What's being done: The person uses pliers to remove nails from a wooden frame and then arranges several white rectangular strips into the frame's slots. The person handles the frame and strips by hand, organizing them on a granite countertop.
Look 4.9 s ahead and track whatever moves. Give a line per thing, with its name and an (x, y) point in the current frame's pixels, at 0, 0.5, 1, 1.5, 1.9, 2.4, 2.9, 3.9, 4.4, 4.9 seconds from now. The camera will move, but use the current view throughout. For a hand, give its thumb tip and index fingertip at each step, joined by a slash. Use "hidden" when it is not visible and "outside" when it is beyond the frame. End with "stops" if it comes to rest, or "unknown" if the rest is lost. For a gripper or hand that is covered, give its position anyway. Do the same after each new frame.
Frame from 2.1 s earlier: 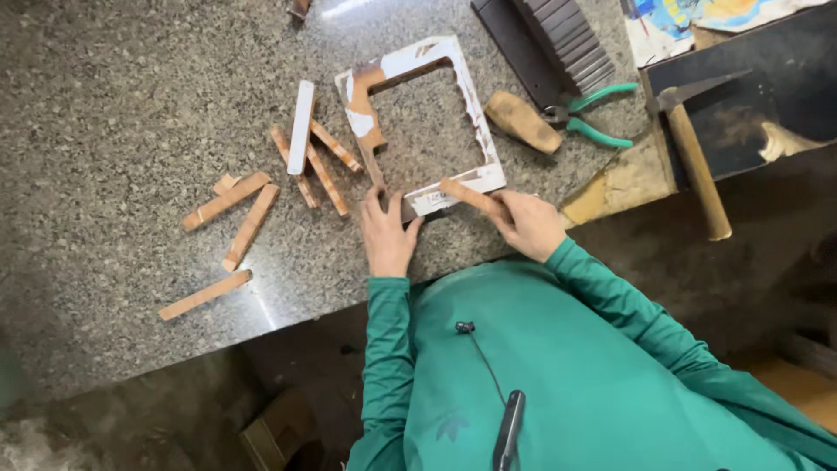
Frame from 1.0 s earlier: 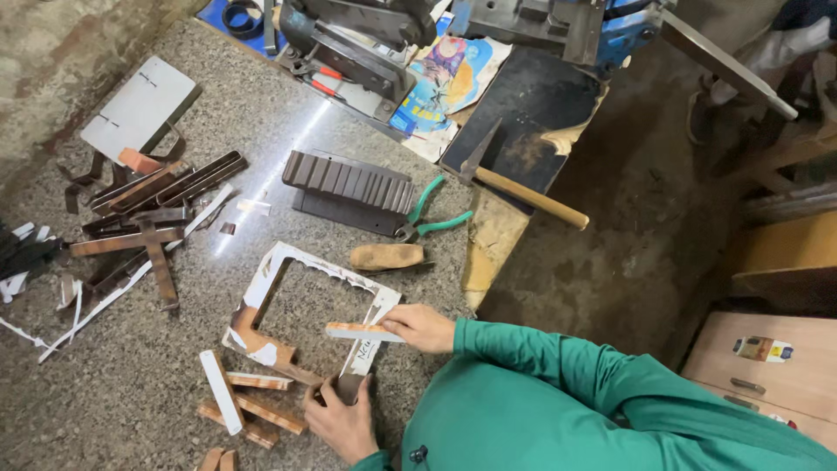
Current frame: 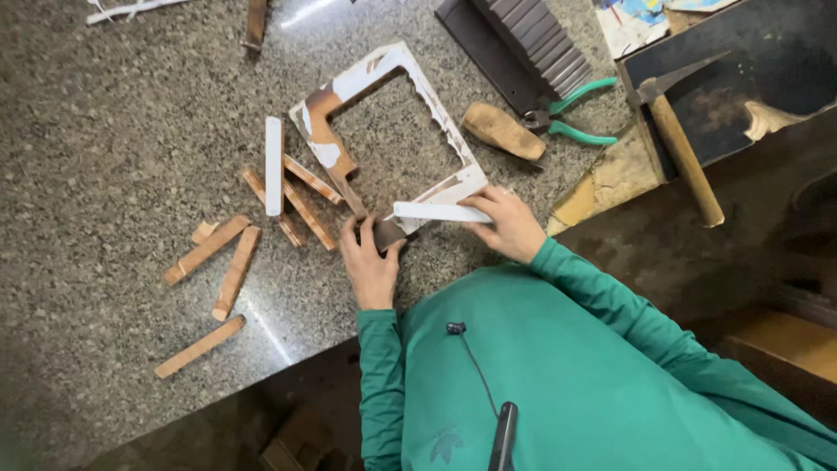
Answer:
white-faced wooden strip with blue end mark: (442, 212) (437, 224) (436, 225) (436, 224) (437, 222) (438, 223) (438, 224) (444, 226) (443, 240) (443, 245)
left hand: (402, 240)/(372, 216) (405, 247)/(384, 221) (398, 246)/(383, 227) (396, 250)/(380, 228) (397, 249)/(380, 228) (397, 252)/(378, 230) (399, 252)/(380, 230) (403, 256)/(392, 239) (355, 233)/(340, 224) (311, 188)/(273, 167)
right hand: (468, 227)/(463, 205) (464, 227)/(451, 209) (480, 222)/(467, 196) (482, 214)/(472, 196) (483, 214)/(473, 197) (482, 215)/(472, 192) (483, 215)/(474, 174) (485, 204)/(484, 196) (479, 220)/(476, 211) (479, 225)/(478, 213)

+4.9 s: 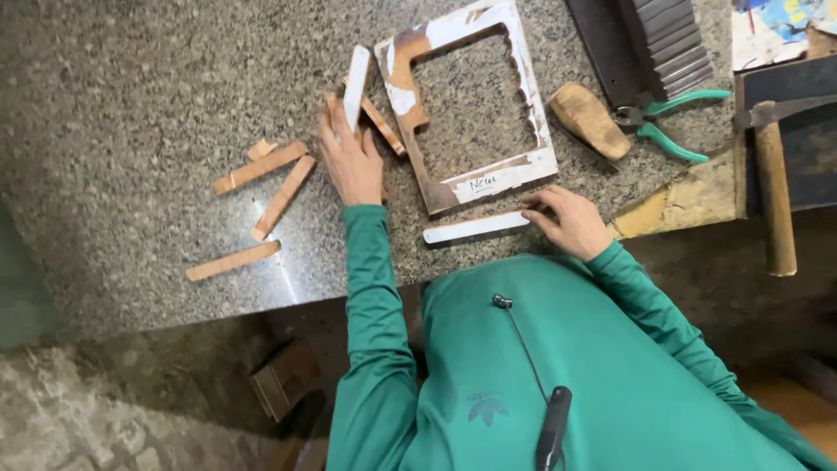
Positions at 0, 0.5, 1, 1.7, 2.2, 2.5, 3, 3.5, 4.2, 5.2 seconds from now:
plain white-faced wooden strip: (354, 94) (379, 158) (440, 188) (493, 194) (449, 203) (434, 202) (425, 193) (421, 192) (431, 196) (451, 184)
white-faced wooden strip with printed text: (234, 260) (234, 260) (234, 260) (234, 260) (234, 260) (234, 260) (234, 260) (225, 260) (276, 249) (369, 237)
long white-faced wooden strip: (284, 198) (284, 198) (284, 198) (284, 198) (284, 198) (284, 198) (284, 198) (284, 198) (314, 190) (322, 184)
left hand: (370, 132)/(339, 100) (372, 186)/(361, 164) (424, 210)/(422, 185) (449, 216)/(457, 189) (391, 223)/(381, 201) (333, 230)/(324, 213) (255, 246)/(233, 234) (268, 247)/(244, 227) (318, 241)/(312, 224) (396, 250)/(381, 222)
right hand: (526, 216)/(528, 204) (532, 215)/(534, 201) (526, 213)/(526, 199) (515, 204)/(509, 171) (505, 193)/(502, 174) (501, 190)/(494, 171) (496, 189)/(489, 166) (492, 190)/(485, 167) (496, 194)/(490, 171) (506, 189)/(504, 166)

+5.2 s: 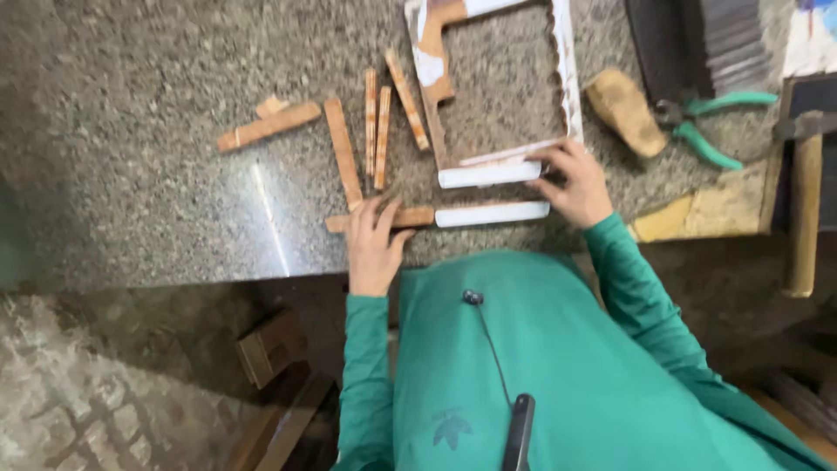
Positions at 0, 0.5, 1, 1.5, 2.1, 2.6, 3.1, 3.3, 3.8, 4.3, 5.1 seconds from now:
plain white-faced wooden strip: (490, 174) (487, 181) (485, 182) (487, 182) (558, 171) (544, 92) (490, 48) (491, 51) (487, 51) (490, 55) hidden
white-faced wooden strip with printed text: (381, 220) (409, 215) (405, 216) (402, 219) (402, 214) (403, 212) (394, 216) (394, 217) (393, 216) (394, 217) (452, 182)
left hand: (409, 236)/(398, 206) (392, 219)/(395, 200) (413, 232)/(397, 200) (403, 227)/(394, 204) (401, 222)/(396, 201) (399, 223)/(396, 201) (399, 223)/(396, 202) (398, 223)/(396, 201) (397, 223)/(394, 202) (398, 223)/(395, 203) (398, 199)/(380, 158)
right hand: (532, 183)/(533, 159) (530, 190)/(530, 165) (526, 190)/(527, 166) (528, 191)/(524, 155) (601, 176)/(602, 152) (585, 118)/(593, 94) (543, 46)/(537, 24) (543, 48)/(544, 38) (532, 55)/(550, 44) (535, 58)/(549, 51) (499, 187)/(496, 163)

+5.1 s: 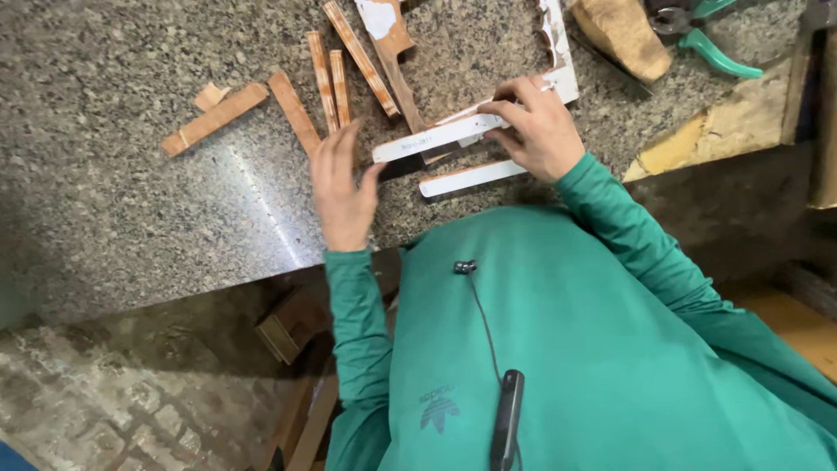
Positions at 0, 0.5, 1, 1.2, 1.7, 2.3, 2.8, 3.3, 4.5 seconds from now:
white-faced wooden strip with blue end mark: (476, 177) (476, 177) (476, 177) (476, 177) (476, 177) (476, 177) (483, 177) (491, 159) (483, 74)
white-faced wooden strip with printed text: (439, 137) (442, 135) (472, 134) (472, 141) (472, 139) (588, 143) (573, 138) (576, 144) (576, 144)
long white-faced wooden strip: (299, 120) (299, 120) (299, 120) (308, 132) (302, 132) (312, 135) stops
left hand: (381, 166)/(353, 122) (393, 165)/(379, 132) (343, 167)/(321, 150) (336, 166)/(301, 150) (331, 167)/(296, 148) (423, 191)/(412, 171) (434, 198)/(431, 177) (448, 185)/(442, 163) (371, 169)/(367, 158)
right hand: (494, 135)/(487, 108) (493, 134)/(488, 108) (524, 136)/(523, 112) (524, 147)/(523, 118) (523, 148)/(525, 123) (639, 151)/(647, 132) (602, 147)/(618, 120) (521, 167)/(506, 137) (522, 80)/(508, 55)

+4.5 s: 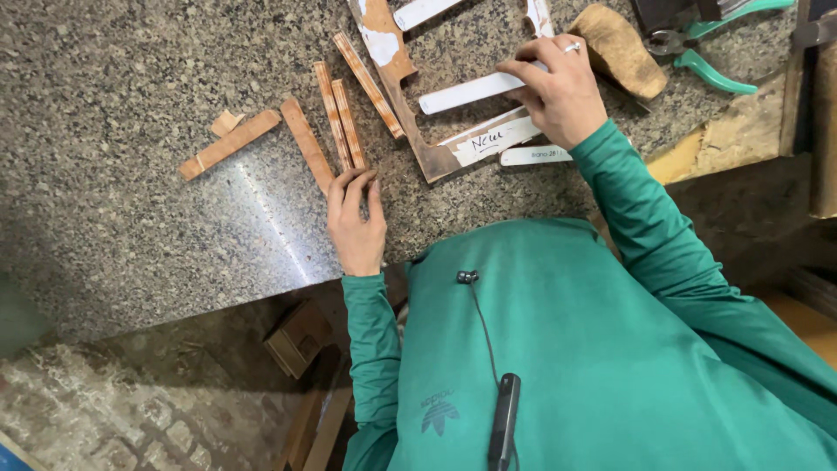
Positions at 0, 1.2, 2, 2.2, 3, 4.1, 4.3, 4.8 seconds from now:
long white-faced wooden strip: (310, 149) (310, 149) (311, 148) (310, 147) (314, 142) (387, 155) (410, 157) (420, 150)
left hand: (374, 184)/(370, 173) (378, 185)/(375, 176) (329, 182)/(307, 170) (329, 183)/(306, 170) (333, 179)/(308, 166) (372, 184)/(377, 159) (390, 183)/(399, 161) (419, 184)/(420, 157)
right hand: (519, 94)/(504, 70) (492, 112)/(474, 67) (555, 73)/(559, 59) (553, 48)/(558, 36) (668, 99)/(681, 101) (511, 167)/(523, 159) (508, 159)/(517, 150) (504, 170)/(510, 162)

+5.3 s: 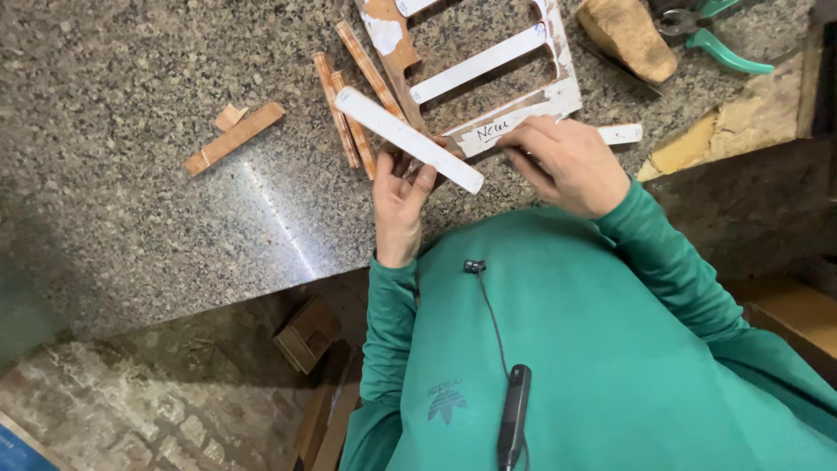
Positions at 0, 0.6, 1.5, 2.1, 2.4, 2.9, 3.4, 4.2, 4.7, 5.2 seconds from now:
long white-faced wooden strip: (409, 140) (403, 152) (427, 157) (467, 153) (484, 156) (510, 134) (503, 147) (505, 134) stops
white-faced wooden strip with banded back: (234, 139) (234, 139) (234, 139) (234, 139) (234, 139) (234, 139) (230, 134) (429, 145) stops
left hand: (430, 167)/(414, 135) (431, 172)/(403, 140) (448, 174)/(427, 147) (427, 177)/(402, 153) (442, 191)/(420, 168) (314, 150)/(293, 134) (228, 159)/(233, 155) (423, 177)/(408, 144) (426, 179)/(411, 153) (425, 177)/(408, 152)
right hand: (510, 157)/(508, 145) (529, 154)/(530, 150) (489, 183)/(490, 134) (524, 157)/(543, 91) (537, 150)/(556, 82) (561, 129)/(571, 102) (548, 141)/(555, 114) (551, 132)/(566, 82) (556, 128)/(567, 90) (552, 129)/(558, 99)

